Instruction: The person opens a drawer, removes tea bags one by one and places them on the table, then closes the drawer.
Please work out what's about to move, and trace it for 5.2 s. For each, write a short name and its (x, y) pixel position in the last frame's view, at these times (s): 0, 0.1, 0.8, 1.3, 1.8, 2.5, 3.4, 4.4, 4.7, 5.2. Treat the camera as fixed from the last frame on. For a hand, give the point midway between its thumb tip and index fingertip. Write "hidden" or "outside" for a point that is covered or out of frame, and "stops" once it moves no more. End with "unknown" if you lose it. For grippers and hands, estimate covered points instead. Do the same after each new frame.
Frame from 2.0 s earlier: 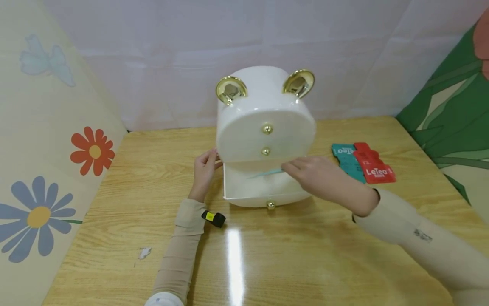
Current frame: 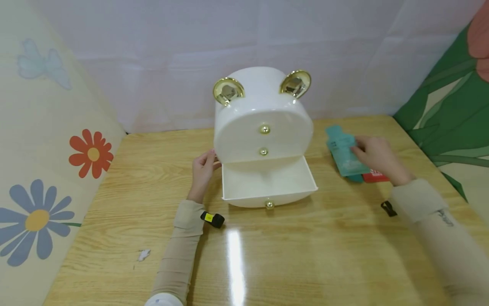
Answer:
light turquoise LeTea tea bag: (346, 153) (343, 153) (331, 157) (328, 158) stops
right hand: (365, 150) (359, 146) (350, 148) (352, 153) (352, 151) (354, 151) (325, 160) (284, 205) (281, 211) (279, 210)

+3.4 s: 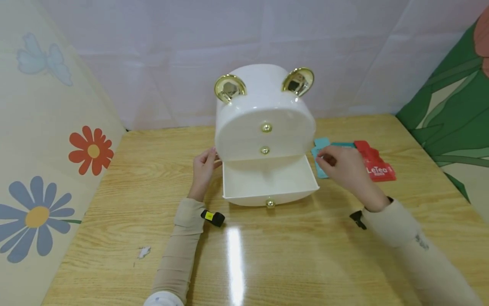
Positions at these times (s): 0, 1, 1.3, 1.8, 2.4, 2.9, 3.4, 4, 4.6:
white drawer with gold knob: (269, 190) (269, 190) (269, 189) (269, 190) (270, 191) (269, 184) (267, 176) (265, 168) (263, 165)
right hand: (327, 159) (285, 204) (282, 210) (280, 209) (279, 209) (279, 201) unknown

